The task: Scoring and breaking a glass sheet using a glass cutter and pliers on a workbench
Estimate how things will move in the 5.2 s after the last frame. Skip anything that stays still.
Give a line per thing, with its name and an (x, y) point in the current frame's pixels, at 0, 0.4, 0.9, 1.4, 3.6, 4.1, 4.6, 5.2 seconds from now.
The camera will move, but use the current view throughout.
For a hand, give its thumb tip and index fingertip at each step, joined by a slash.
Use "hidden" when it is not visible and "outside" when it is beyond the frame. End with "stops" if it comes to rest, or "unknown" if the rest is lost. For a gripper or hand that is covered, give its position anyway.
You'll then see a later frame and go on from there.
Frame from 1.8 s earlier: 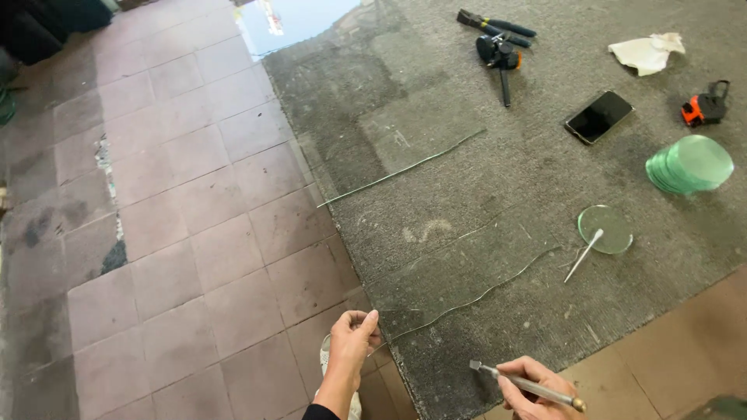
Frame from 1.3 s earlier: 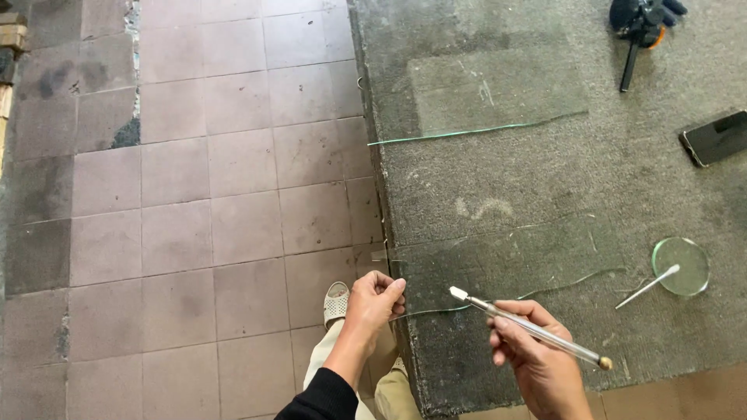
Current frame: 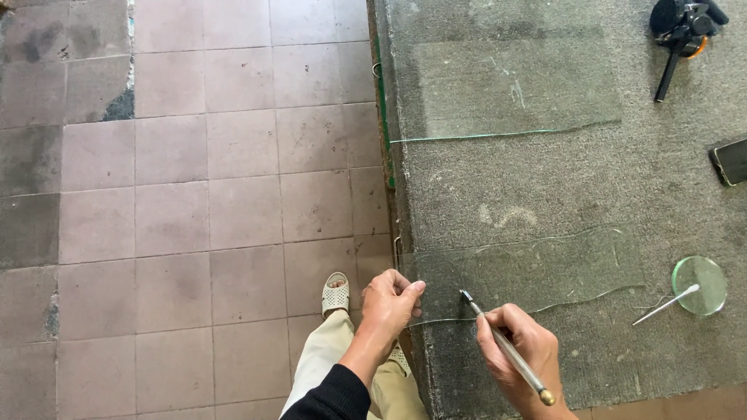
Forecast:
pen-style metal glass cutter: (507, 346) (502, 372) (500, 302) (490, 299) hidden (594, 320) outside outside
small clear glass piece: hidden hidden hidden hidden hidden (452, 268) (523, 327) (517, 314)
wavy-edged clear glass strip: (522, 275) (522, 274) (513, 276) (517, 279) hidden (608, 226) stops
right hand: (480, 320)/(493, 339) (482, 342)/(495, 363) (472, 282)/(481, 298) (463, 276)/(476, 295) unknown

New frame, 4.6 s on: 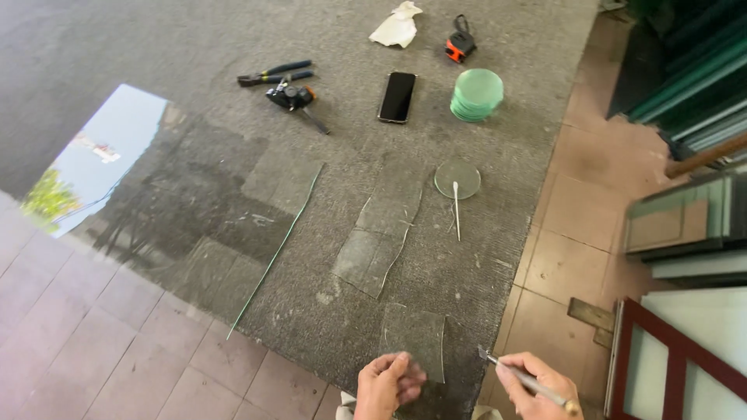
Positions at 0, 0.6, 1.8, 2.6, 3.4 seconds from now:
pen-style metal glass cutter: (529, 381) outside outside outside outside
small clear glass piece: (413, 343) (402, 341) (412, 347) (456, 349) (530, 342)
left hand: (404, 357)/(411, 358) (360, 346)/(345, 352) (398, 341)/(374, 336) (449, 360)/(444, 354) (512, 357)/(508, 352)
right hand: (499, 369)/(495, 369) (434, 397)/(432, 397) outside outside/(522, 406) outside

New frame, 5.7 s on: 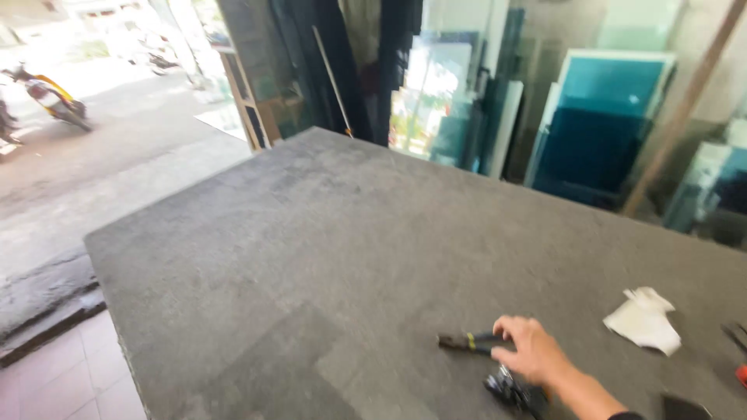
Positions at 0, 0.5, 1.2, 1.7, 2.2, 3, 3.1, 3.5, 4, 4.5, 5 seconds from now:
pliers with blue and yellow handles: (479, 343) (467, 296) outside outside hidden hidden hidden hidden hidden hidden hidden
right hand: (497, 357)/(497, 342) (472, 306)/(472, 300) outside outside unknown

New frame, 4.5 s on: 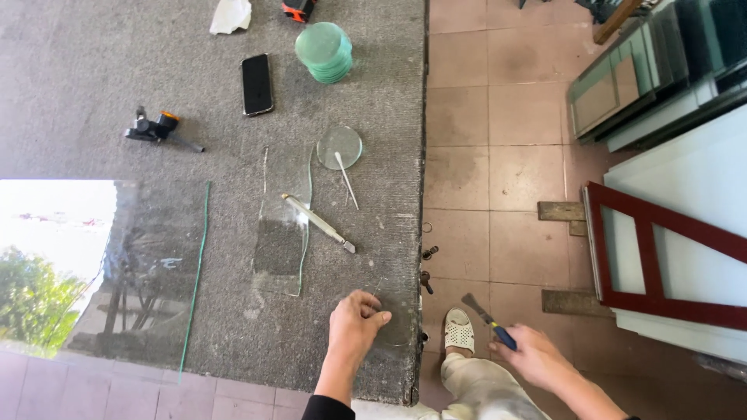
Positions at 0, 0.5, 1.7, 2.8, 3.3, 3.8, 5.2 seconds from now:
pliers with blue and yellow handles: (493, 324) (498, 346) (464, 334) (462, 330) (463, 337) (458, 340) (423, 345)
small clear glass piece: (390, 322) (387, 352) (396, 323) (392, 321) (393, 323) (395, 327) (363, 325)
left hand: (388, 315)/(373, 305) (375, 336)/(368, 355) (405, 318)/(366, 298) (406, 321)/(370, 294) (406, 324)/(368, 297) (405, 325)/(369, 296) (352, 325)/(364, 328)
right hand: (490, 347)/(505, 353) (501, 368)/(507, 371) (498, 347)/(498, 353) (497, 344)/(496, 347) (496, 355)/(495, 352) (494, 357)/(501, 361) (449, 369)/(457, 372)

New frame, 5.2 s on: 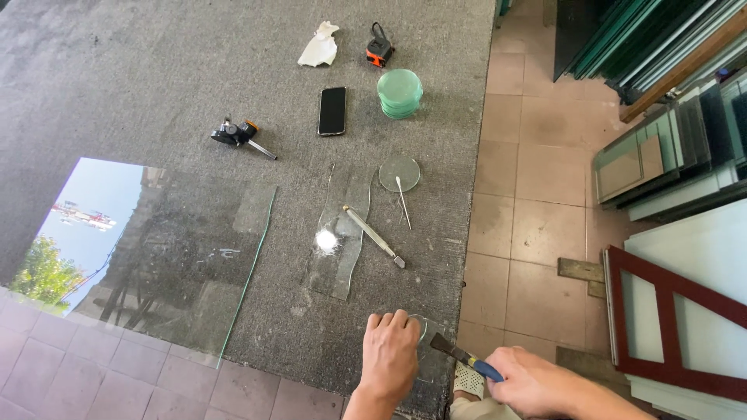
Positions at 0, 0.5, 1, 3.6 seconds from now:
pliers with blue and yellow handles: (470, 360) (460, 372) (469, 363) hidden
left hand: (401, 334)/(411, 339) (388, 334)/(393, 346) (399, 335)/(388, 336) (170, 210)/(165, 210)
right hand: (495, 386)/(504, 390) (480, 397)/(481, 396) (485, 381)/(492, 387) unknown

